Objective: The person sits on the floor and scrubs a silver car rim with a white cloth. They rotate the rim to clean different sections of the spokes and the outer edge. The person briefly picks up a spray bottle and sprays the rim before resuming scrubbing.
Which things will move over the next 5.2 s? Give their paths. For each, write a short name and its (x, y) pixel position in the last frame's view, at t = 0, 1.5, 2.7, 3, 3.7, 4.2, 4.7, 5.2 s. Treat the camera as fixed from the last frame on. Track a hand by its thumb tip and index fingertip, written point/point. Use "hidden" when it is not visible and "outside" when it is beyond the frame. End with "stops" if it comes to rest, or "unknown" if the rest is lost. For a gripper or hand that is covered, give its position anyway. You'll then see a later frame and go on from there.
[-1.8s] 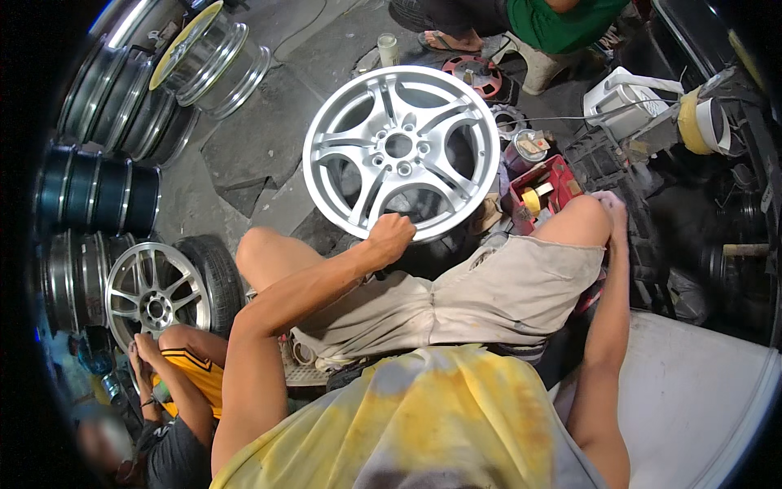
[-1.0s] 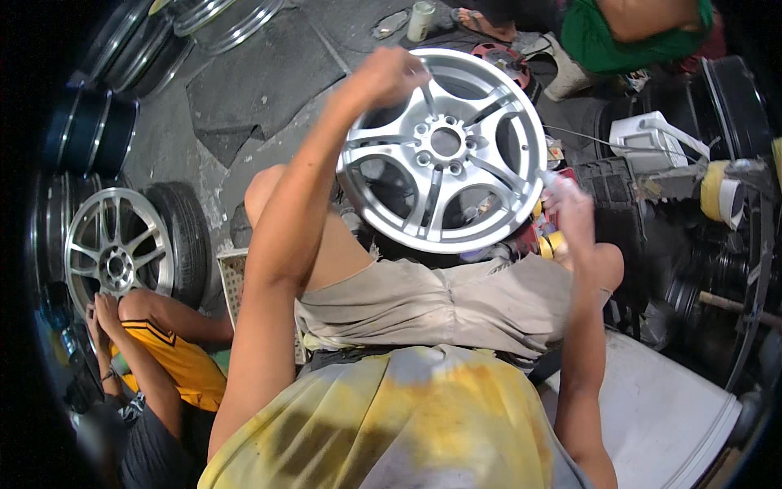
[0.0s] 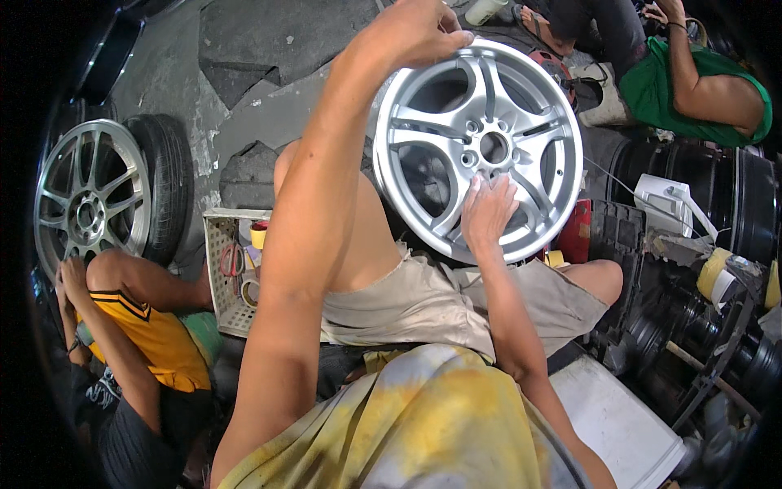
small white scrubbing cloth: (487, 180) (481, 187) (487, 185) (487, 181) (492, 181) (487, 190) (491, 179) (483, 195)
left hand: (466, 39)/(445, 35) (449, 40)/(432, 34) (465, 37)/(447, 38) (461, 34)/(444, 32) (469, 38)/(455, 33) (458, 37)/(445, 32) (455, 40)/(443, 35) (455, 49)/(442, 40)
right hand: (477, 182)/(481, 181) (472, 187)/(477, 187) (476, 186)/(480, 188) (482, 177)/(487, 184) (494, 184)/(494, 179) (487, 201)/(489, 193) (491, 191)/(494, 185) (484, 207)/(489, 202)

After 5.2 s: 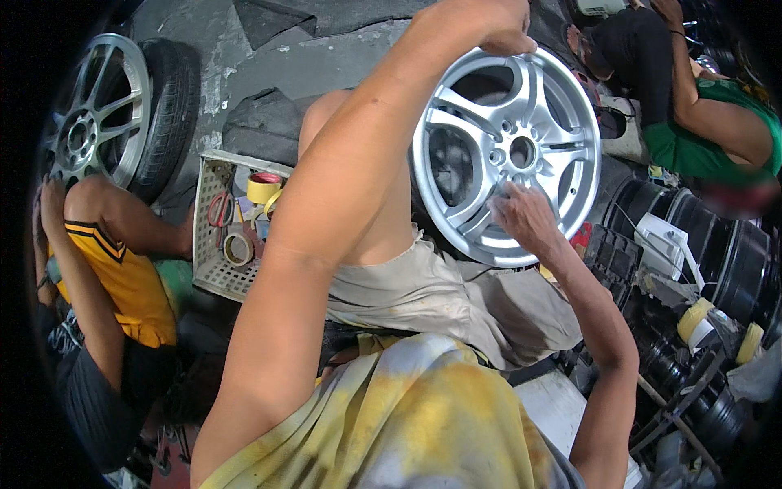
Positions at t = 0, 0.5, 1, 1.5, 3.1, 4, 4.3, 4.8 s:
silver five-spoke car rim: (520, 152) (525, 153) (523, 152) (530, 154) (536, 160) (534, 158) (537, 158) (543, 159)
small white scrubbing cloth: (500, 196) (513, 180) (512, 188) (505, 185) (495, 172) (497, 178) (502, 190) (497, 184)
left hand: (526, 49)/(512, 35) (532, 52)/(516, 38) (527, 50)/(510, 37) (527, 53)/(509, 41) (522, 53)/(508, 42) (526, 57)/(511, 42) (525, 56)/(513, 38) (544, 60)/(524, 47)
right hand: (499, 207)/(504, 204) (506, 188)/(510, 185) (506, 183)/(507, 187) (499, 181)/(500, 187) (492, 168)/(481, 176) (505, 167)/(498, 172) (498, 179)/(494, 196) (494, 183)/(487, 197)

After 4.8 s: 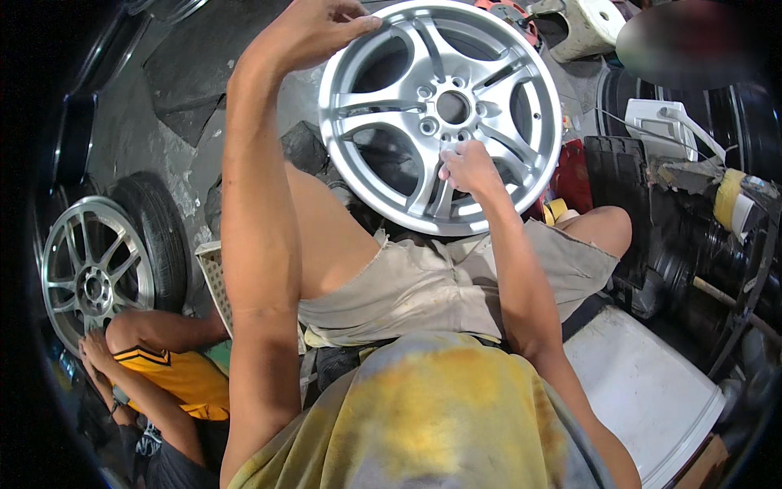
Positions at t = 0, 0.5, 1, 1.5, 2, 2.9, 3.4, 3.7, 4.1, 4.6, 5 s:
silver five-spoke car rim: (451, 109) (451, 107) (437, 110) (434, 110) (432, 111) (433, 111) (431, 112) (433, 112) stops
small white scrubbing cloth: (448, 150) (452, 141) (483, 139) (465, 138) (458, 158) (451, 201) (448, 206) (448, 205) (445, 208) (442, 210) (437, 214)
right hand: (445, 151)/(445, 167) (451, 140)/(446, 157) (483, 152)/(475, 133) (464, 146)/(473, 135) (454, 164)/(462, 153) (458, 204)/(464, 197) (453, 203)/(461, 201) (457, 203)/(467, 204) (449, 212)/(461, 207) (437, 216)/(446, 209) (433, 215)/(452, 216)

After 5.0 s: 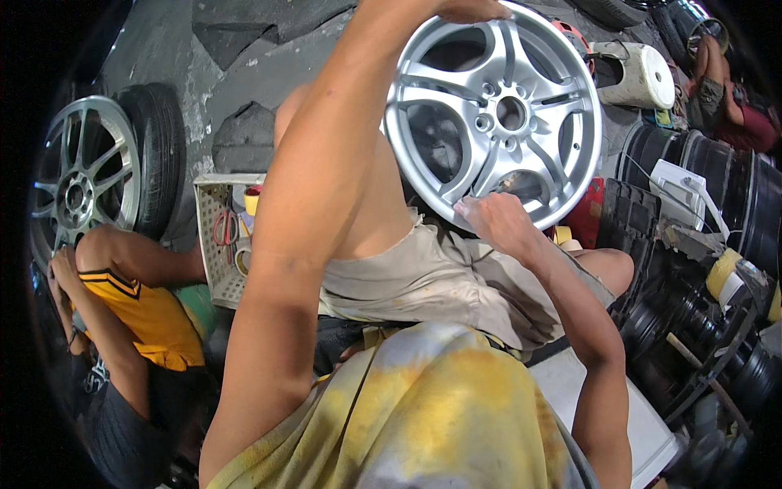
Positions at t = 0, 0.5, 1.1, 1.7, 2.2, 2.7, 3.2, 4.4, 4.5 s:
small white scrubbing cloth: (464, 209) (483, 202) (449, 204) (455, 197) (454, 206) (648, 293) (559, 272) hidden hidden
left hand: (501, 11)/(477, 2) (508, 21)/(481, 11) (479, 16)/(460, 5) (479, 15)/(459, 2) (488, 24)/(462, 12) (499, 53)/(473, 32) (483, 65)/(460, 48) unknown
right hand: (462, 208)/(476, 215) (484, 208)/(482, 197) (448, 205)/(448, 211) (447, 202)/(450, 209) (453, 207)/(452, 224) (660, 288)/(659, 284) (555, 266)/(559, 271) (561, 265)/(562, 263) (574, 267)/(573, 266)

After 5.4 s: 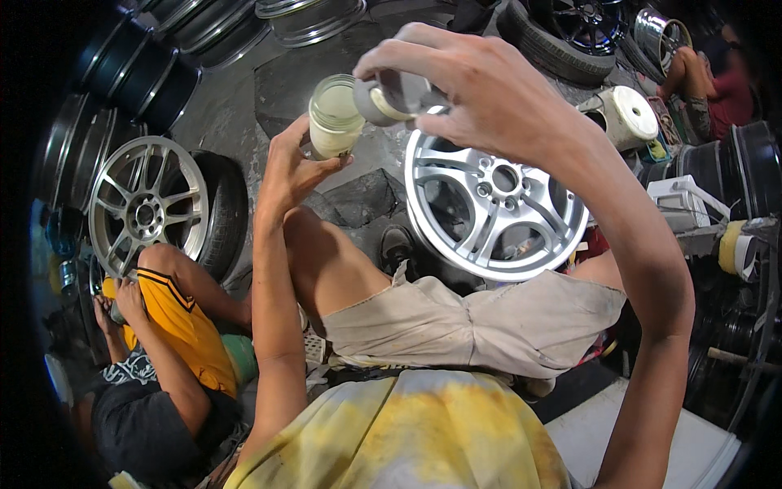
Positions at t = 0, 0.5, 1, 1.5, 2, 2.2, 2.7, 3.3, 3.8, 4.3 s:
cream bottle with lettering: (335, 120) (343, 134) (330, 139) (317, 128) (260, 62) hidden hidden hidden hidden hidden
gray bottle lid: (389, 99) (377, 107) (359, 113) (338, 99) (320, 8) hidden hidden hidden hidden hidden
left hand: (348, 161)/(340, 121) (347, 162)/(334, 117) (337, 166)/(323, 123) (331, 154)/(312, 114) (310, 83)/(236, 78) (339, 102)/(304, 94) (358, 132)/(340, 120) (422, 83)/(416, 83) (603, 175)/(593, 174) (569, 153)/(567, 159)
right hand: (426, 106)/(377, 66) (384, 132)/(393, 85) (366, 146)/(370, 95) (344, 139)/(337, 68) (311, 63)/outside unknown

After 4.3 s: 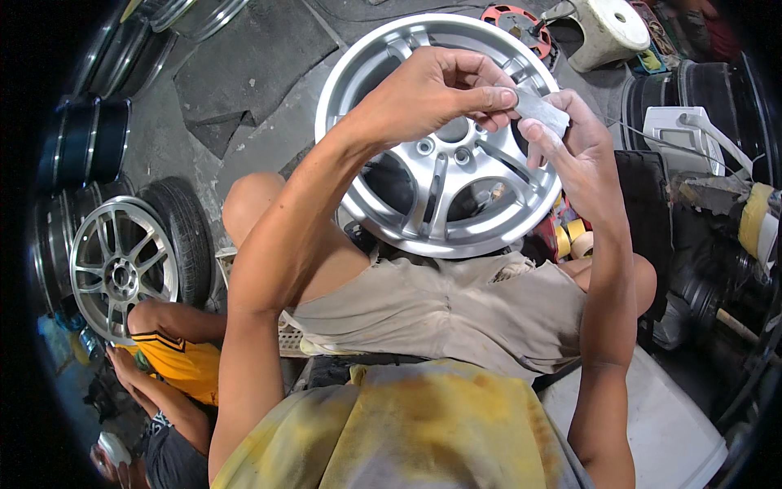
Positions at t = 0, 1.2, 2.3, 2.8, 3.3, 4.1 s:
silver five-spoke car rim: (448, 128) (436, 130) (441, 117) (443, 116) (433, 117) (446, 118)
small white scrubbing cloth: (541, 112) (432, 233) (528, 208) (562, 163) (543, 209) (487, 218)
left hand: (514, 99)/(514, 106) (331, 26)/(350, 29) (390, 95)/(368, 117) (397, 126)/(378, 128) (452, 208)/(453, 201) (447, 139)/(446, 137)
right hand: (525, 127)/(530, 115) (422, 238)/(435, 238) (537, 187)/(530, 199) (556, 154)/(557, 161) (539, 213)/(541, 198) (477, 223)/(485, 218)

